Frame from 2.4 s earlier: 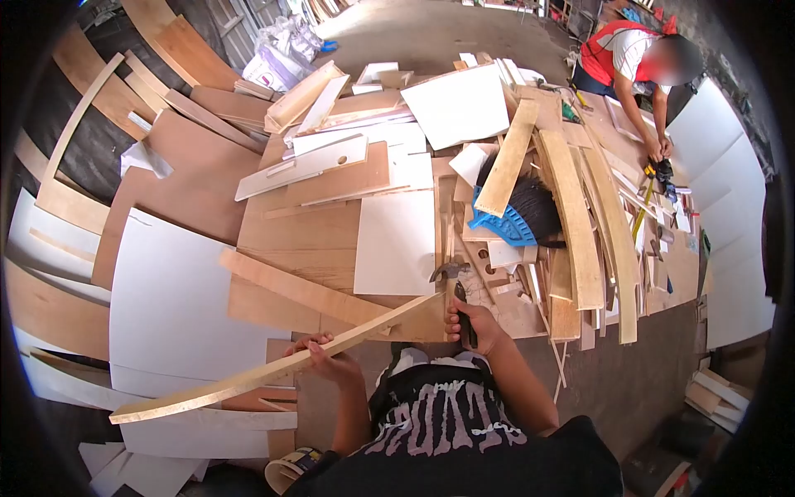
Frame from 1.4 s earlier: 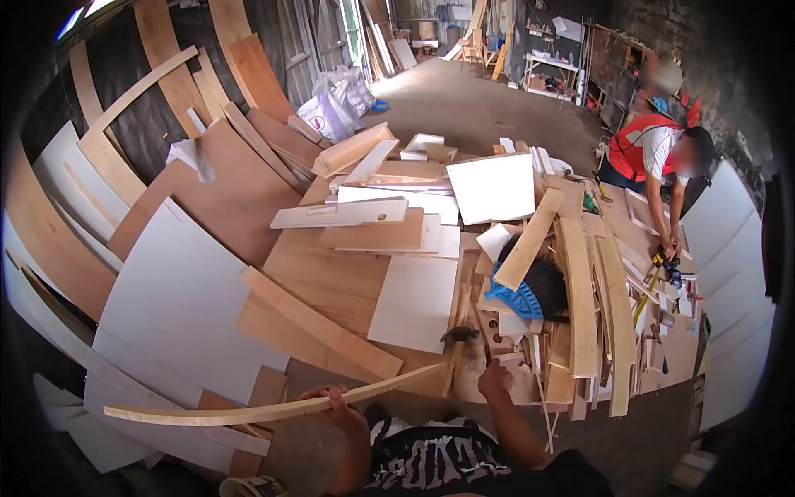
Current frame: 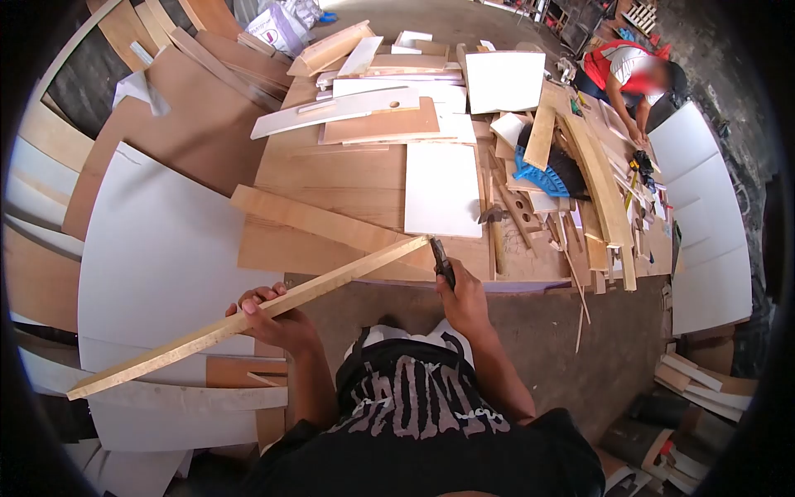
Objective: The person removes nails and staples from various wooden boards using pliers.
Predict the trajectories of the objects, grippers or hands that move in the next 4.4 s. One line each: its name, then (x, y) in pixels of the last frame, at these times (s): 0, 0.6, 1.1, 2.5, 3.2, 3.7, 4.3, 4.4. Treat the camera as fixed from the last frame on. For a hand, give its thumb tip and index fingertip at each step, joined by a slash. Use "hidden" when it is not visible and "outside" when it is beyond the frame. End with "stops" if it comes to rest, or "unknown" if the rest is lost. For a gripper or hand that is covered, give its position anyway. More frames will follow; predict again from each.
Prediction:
long light wooden board: (255, 316) (254, 338) (247, 335) (302, 304) (370, 308) (415, 318) (449, 320) (451, 320)
dark-handled pliers: (443, 265) (432, 267) (427, 262) (461, 262) (525, 252) (530, 251) stops
left hand: (243, 302)/(230, 302) (244, 325)/(234, 325) (247, 316)/(237, 322) (299, 296)/(275, 287) (382, 290)/(346, 288) (433, 296)/(402, 297) (465, 296)/(430, 299) (468, 295)/(434, 297)
right hand: (440, 280)/(443, 265) (434, 287)/(439, 264) (437, 288)/(435, 261) (454, 255)/(452, 267) (523, 244)/(517, 253) (527, 255)/(529, 260) (527, 256)/(531, 254) (530, 255)/(534, 253)

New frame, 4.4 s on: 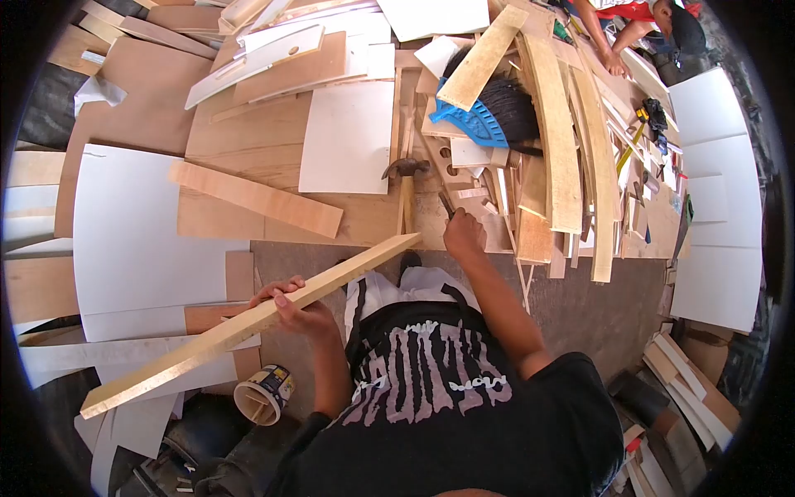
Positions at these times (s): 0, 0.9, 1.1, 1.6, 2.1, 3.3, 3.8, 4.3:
long light wooden board: (257, 318) (234, 308) (221, 303) (191, 288) (178, 264) (185, 243) (197, 247) (215, 252)
dark-handled pliers: (448, 209) (439, 224) (416, 232) (365, 235) (331, 233) (334, 235) (360, 231) (390, 236)
left hand: (276, 294)/(251, 290) (245, 288)/(231, 289) (219, 286)/(214, 289) (177, 279)/(178, 275) (150, 260)/(166, 261) (153, 239)/(167, 239) (166, 241)/(181, 247) (184, 247)/(202, 252)
right hand: (448, 221)/(457, 218) (433, 236)/(439, 229) (414, 242)/(421, 230) (363, 247)/(370, 232) (337, 241)/(336, 223) (326, 239)/(338, 228) (341, 236)/(364, 242) (376, 225)/(382, 244)

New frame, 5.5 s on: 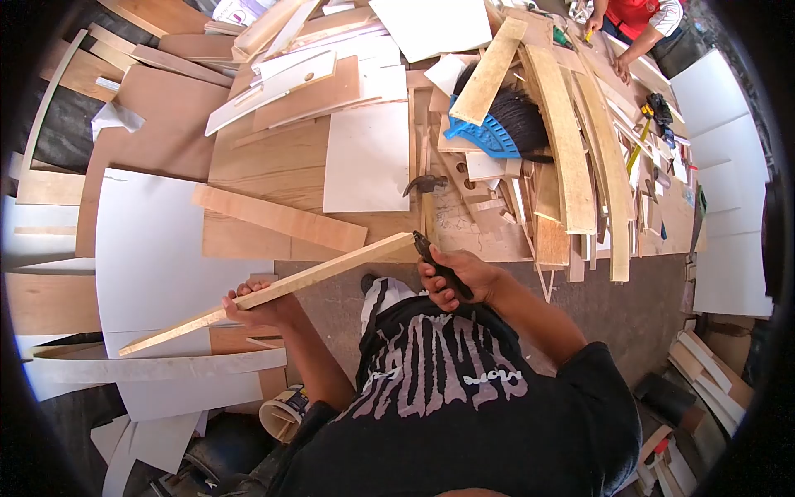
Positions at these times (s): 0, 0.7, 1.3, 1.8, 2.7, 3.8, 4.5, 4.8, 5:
long light wooden board: (271, 292) (280, 293) (283, 300) (275, 298) (228, 282) (209, 286) (247, 287) (267, 293) (275, 299)
dark-handled pliers: (439, 263) (446, 247) (457, 245) (450, 246) (379, 250) (360, 258) (411, 250) (431, 248) (434, 246)
left hand: (222, 298)/(232, 291) (225, 302)/(240, 292) (223, 320)/(230, 302) (223, 313)/(231, 296) (194, 285)/(196, 271) (189, 285)/(187, 273) (222, 292)/(215, 274) (246, 301)/(234, 283) (247, 310)/(241, 295)
right hand: (432, 242)/(434, 273) (433, 252)/(440, 241) (445, 256)/(445, 240) (448, 261)/(455, 249) (376, 265)/(389, 262) (357, 271)/(369, 269) (390, 252)/(401, 265) (423, 235)/(424, 252) (429, 227)/(428, 245)

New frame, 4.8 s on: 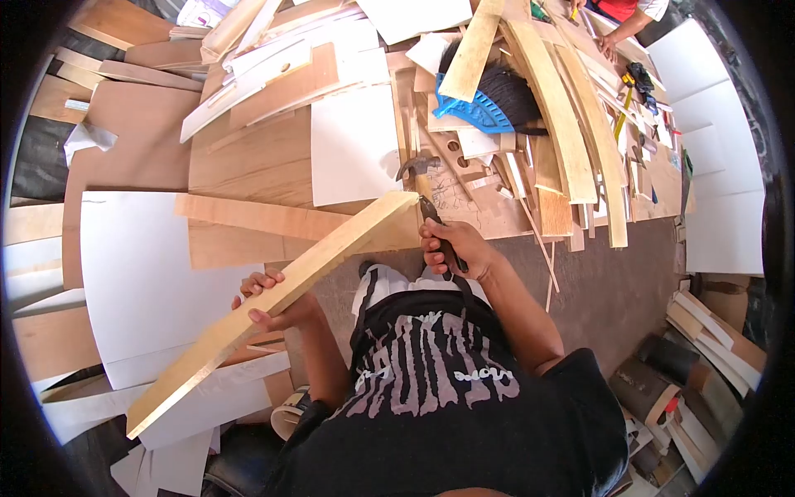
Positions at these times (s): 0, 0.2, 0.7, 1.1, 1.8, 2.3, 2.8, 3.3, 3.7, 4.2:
long light wooden board: (271, 301) (279, 305) (267, 296) (259, 273) (250, 261) (230, 264) (221, 271) (239, 252) (264, 215) (298, 185)
dark-handled pliers: (439, 231) (441, 229) (444, 220) (447, 207) (450, 211) (398, 239) (364, 244) (377, 235) (406, 195) (416, 170)
left hand: (249, 312)/(233, 294) (251, 322)/(242, 306) (224, 319)/(233, 304) (221, 278)/(239, 272) (222, 255)/(236, 252) (191, 262)/(210, 261) (184, 270)/(201, 270) (199, 258)/(214, 249) (213, 231)/(233, 212) (248, 202)/(264, 194)
right hand: (429, 219)/(431, 236) (434, 210)/(435, 229) (438, 207)/(437, 224) (438, 217)/(447, 221) (446, 223)/(455, 221) (392, 248)/(402, 241) (363, 257)/(375, 255) (360, 246)/(377, 247) (381, 205)/(402, 207) (389, 180)/(412, 176)

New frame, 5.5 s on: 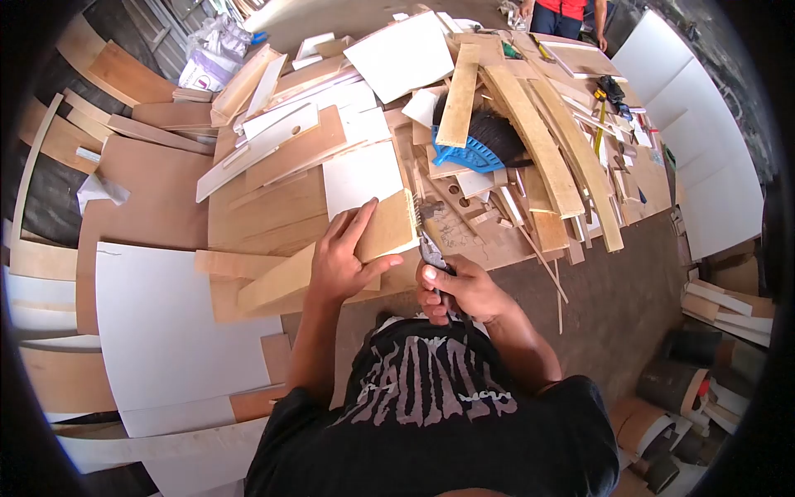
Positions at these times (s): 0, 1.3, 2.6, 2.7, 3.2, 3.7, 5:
long light wooden board: (333, 252) (384, 307) (316, 309) (310, 311) (299, 317) (307, 315) (363, 303)
dark-handled pliers: (437, 265) (461, 232) (382, 294) (374, 297) (361, 300) (365, 302) (432, 297)
left hand: (402, 258)/(373, 201) (416, 293)/(384, 264) (369, 313)/(326, 266) (363, 313)/(317, 268) (351, 314)/(307, 277) (355, 311)/(310, 276) (407, 301)/(367, 263)
right hand: (424, 266)/(432, 288) (463, 240)/(466, 231) (383, 302)/(385, 286) (376, 308)/(380, 292) (367, 310)/(374, 301) (356, 312)/(375, 309) (418, 297)/(433, 313)

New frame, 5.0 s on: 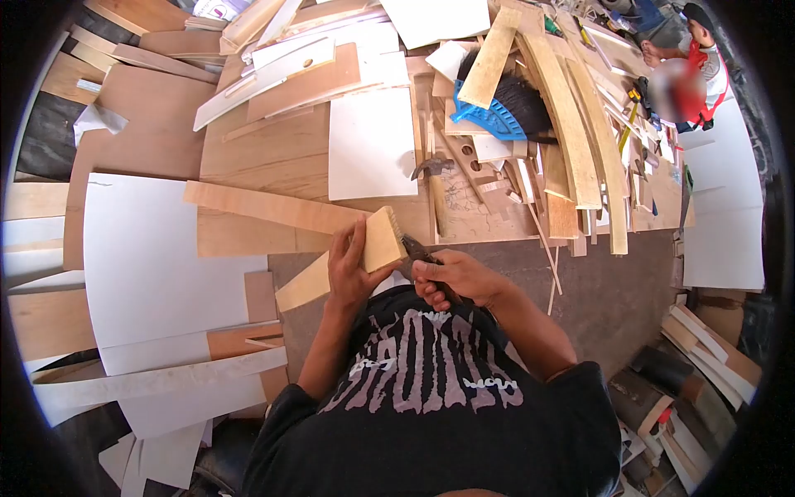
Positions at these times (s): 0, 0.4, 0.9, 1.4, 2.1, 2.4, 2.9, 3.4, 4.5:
long light wooden board: (352, 258) (369, 259) (382, 256) (375, 249) (340, 243) (336, 248) (331, 255) (358, 252) (405, 239)
dark-handled pliers: (429, 265) (449, 267) (459, 265) (447, 270) (383, 279) (363, 289) (366, 288) (414, 284) (484, 252)
left hand: (399, 263)/(363, 215) (417, 263)/(375, 216) (431, 261)/(386, 211) (424, 265)/(378, 208) (372, 273)/(334, 208) (361, 281)/(333, 215) (366, 280)/(334, 215) (403, 274)/(366, 212) (459, 251)/(408, 195)
right hand: (413, 263)/(426, 282) (434, 257)/(443, 280) (451, 249)/(456, 278) (445, 249)/(453, 282) (388, 256)/(394, 290) (356, 295)/(361, 310) (353, 305)/(343, 305) (402, 298)/(398, 295) (465, 259)/(471, 273)

